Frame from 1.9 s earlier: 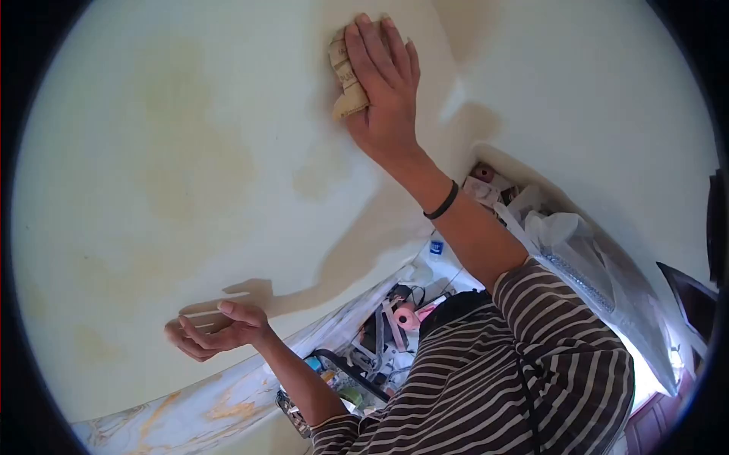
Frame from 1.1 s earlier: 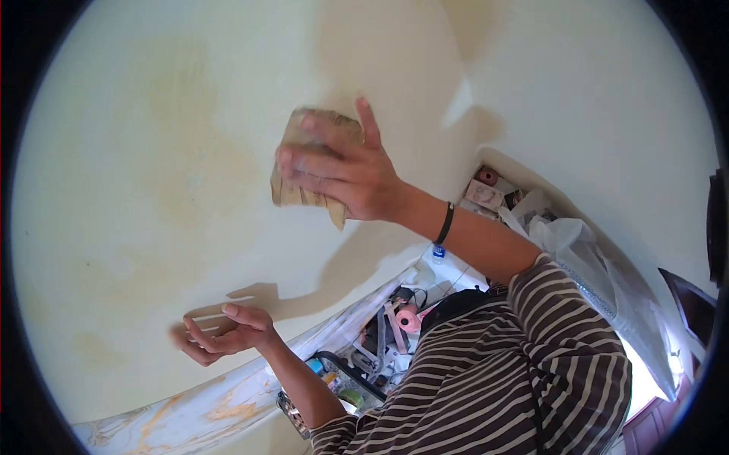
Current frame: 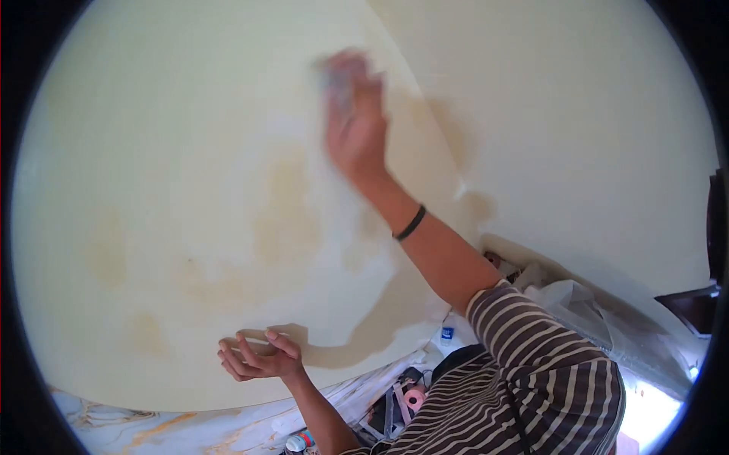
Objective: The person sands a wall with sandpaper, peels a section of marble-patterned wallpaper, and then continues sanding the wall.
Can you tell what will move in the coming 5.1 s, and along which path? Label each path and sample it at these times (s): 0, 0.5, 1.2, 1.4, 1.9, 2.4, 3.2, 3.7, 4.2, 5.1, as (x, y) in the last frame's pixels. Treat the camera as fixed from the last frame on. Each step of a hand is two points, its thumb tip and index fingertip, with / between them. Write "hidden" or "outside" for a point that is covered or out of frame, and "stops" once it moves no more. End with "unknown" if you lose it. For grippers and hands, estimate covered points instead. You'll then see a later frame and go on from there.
worn tan sandpaper sheet: (344, 85) (227, 25) (170, 171) (151, 109) (117, 137) (84, 241) (92, 334) (48, 325) (88, 378) (160, 383)
left hand: (264, 332)/(235, 335) (262, 332)/(234, 334) (263, 332)/(240, 330) (263, 332)/(241, 330) (264, 331)/(239, 330) (265, 333)/(243, 329) (181, 413)/(154, 417) (109, 408)/(89, 408) (117, 416)/(98, 414) (120, 417)/(104, 416)
right hand: (334, 99)/(332, 67) (199, 76)/(172, 45) (191, 155)/(154, 145) (168, 129)/(132, 111) (135, 161)/(100, 151) (99, 239)/(74, 256) (103, 331)/(85, 347) (57, 321)/(45, 335) (87, 367)/(89, 391) (175, 383)/(162, 390)

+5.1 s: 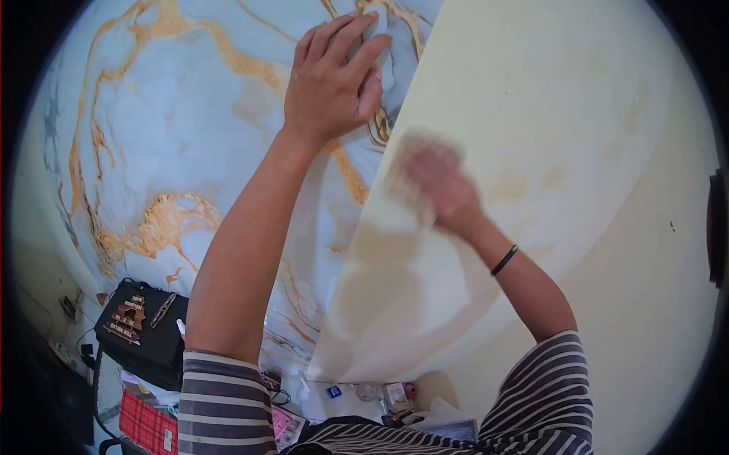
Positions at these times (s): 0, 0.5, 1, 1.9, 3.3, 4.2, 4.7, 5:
worn tan sandpaper sheet: (425, 168) (436, 164) (492, 135) (421, 160) (405, 185) (436, 134) (431, 102) (433, 104)
right hand: (425, 188)/(409, 165) (435, 177)/(425, 151) (478, 155)/(481, 130) (423, 175)/(403, 154) (403, 202)/(391, 181) (430, 144)/(426, 121) (424, 115)/(421, 110) (427, 119)/(423, 110)

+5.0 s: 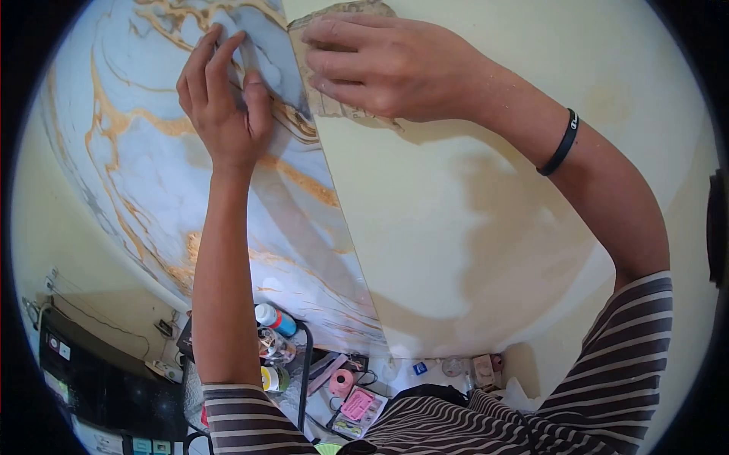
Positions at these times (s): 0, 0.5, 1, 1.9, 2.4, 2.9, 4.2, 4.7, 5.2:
worn tan sandpaper sheet: (347, 61) (353, 89) (353, 85) (362, 115) (353, 65) (349, 26) hidden hidden outside
right hand: (349, 83)/(338, 75) (352, 113)/(332, 96) (355, 118)/(330, 106) (357, 153)/(337, 137) (347, 103)/(326, 89) (342, 71)/(322, 59) unknown

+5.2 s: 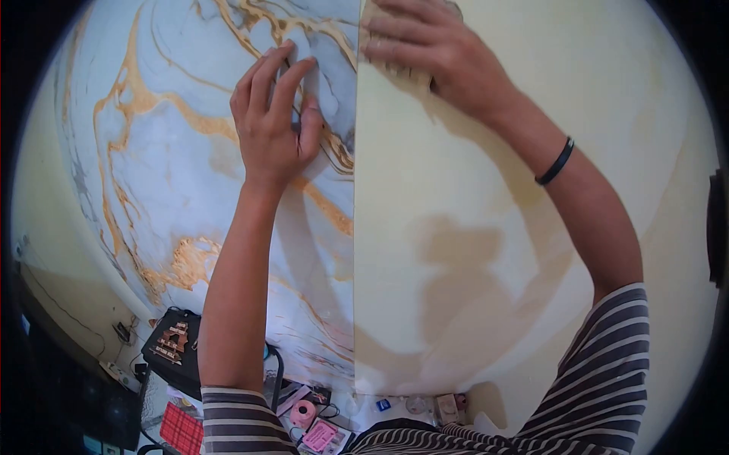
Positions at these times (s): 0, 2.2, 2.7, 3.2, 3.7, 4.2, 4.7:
worn tan sandpaper sheet: (410, 34) hidden hidden hidden outside (409, 7) (414, 67)

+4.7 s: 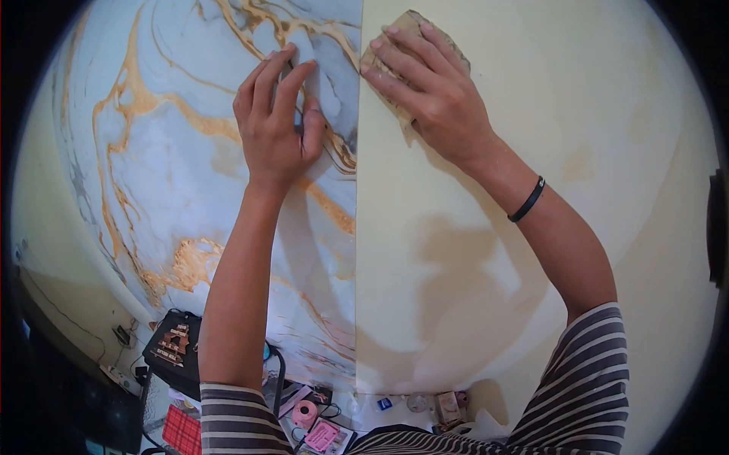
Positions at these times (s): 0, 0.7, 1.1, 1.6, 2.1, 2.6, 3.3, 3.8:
worn tan sandpaper sheet: (415, 68) (402, 164) (401, 189) (392, 254) (397, 278) (439, 306) (445, 357) (443, 367)
left hand: (302, 102)/(311, 63) (302, 115)/(302, 74) (301, 116)/(303, 75) (315, 118)/(305, 75) (358, 178)/(330, 81) (356, 183)/(313, 118) (361, 181)/(306, 131) (362, 177)/(301, 131)
right hand: (393, 89)/(373, 72) (385, 186)/(366, 167) (381, 210)/(365, 192) (380, 275)/(363, 262) (388, 302)/(374, 286) (424, 325)/(409, 312) (439, 364)/(431, 349) (439, 373)/(432, 357)

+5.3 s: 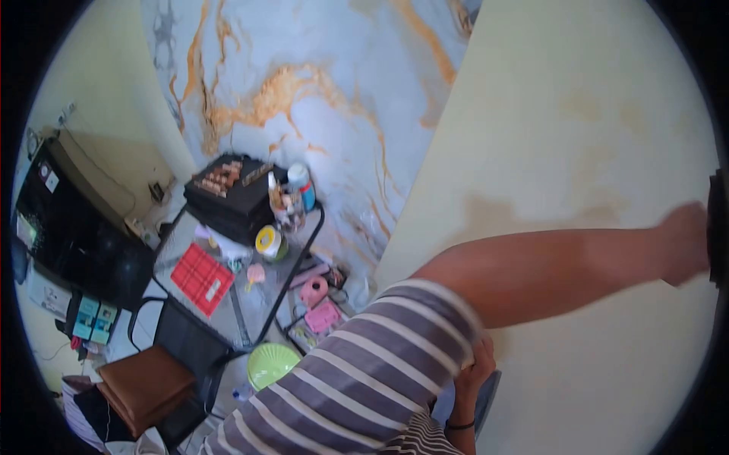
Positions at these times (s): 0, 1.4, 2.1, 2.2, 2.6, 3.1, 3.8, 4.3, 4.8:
worn tan sandpaper sheet: hidden (479, 454) (447, 426) (444, 425) (437, 412) (440, 405) (441, 374) (470, 368) (496, 418)
left hand: (672, 268)/(709, 249) (485, 430)/(473, 426) (448, 414)/(445, 416) (445, 415)/(442, 417) (434, 404)/(433, 405) (431, 398)/(429, 400) (434, 366)/(433, 371) (468, 357)/(467, 358) (480, 418)/(506, 421)
right hand: (465, 347)/(469, 331) (478, 449)/(489, 440) (436, 432)/(441, 422) (435, 432)/(439, 422) (425, 426)/(427, 418) (430, 418)/(445, 407) (429, 383)/(441, 366) (471, 374)/(492, 367) (489, 422)/(486, 419)

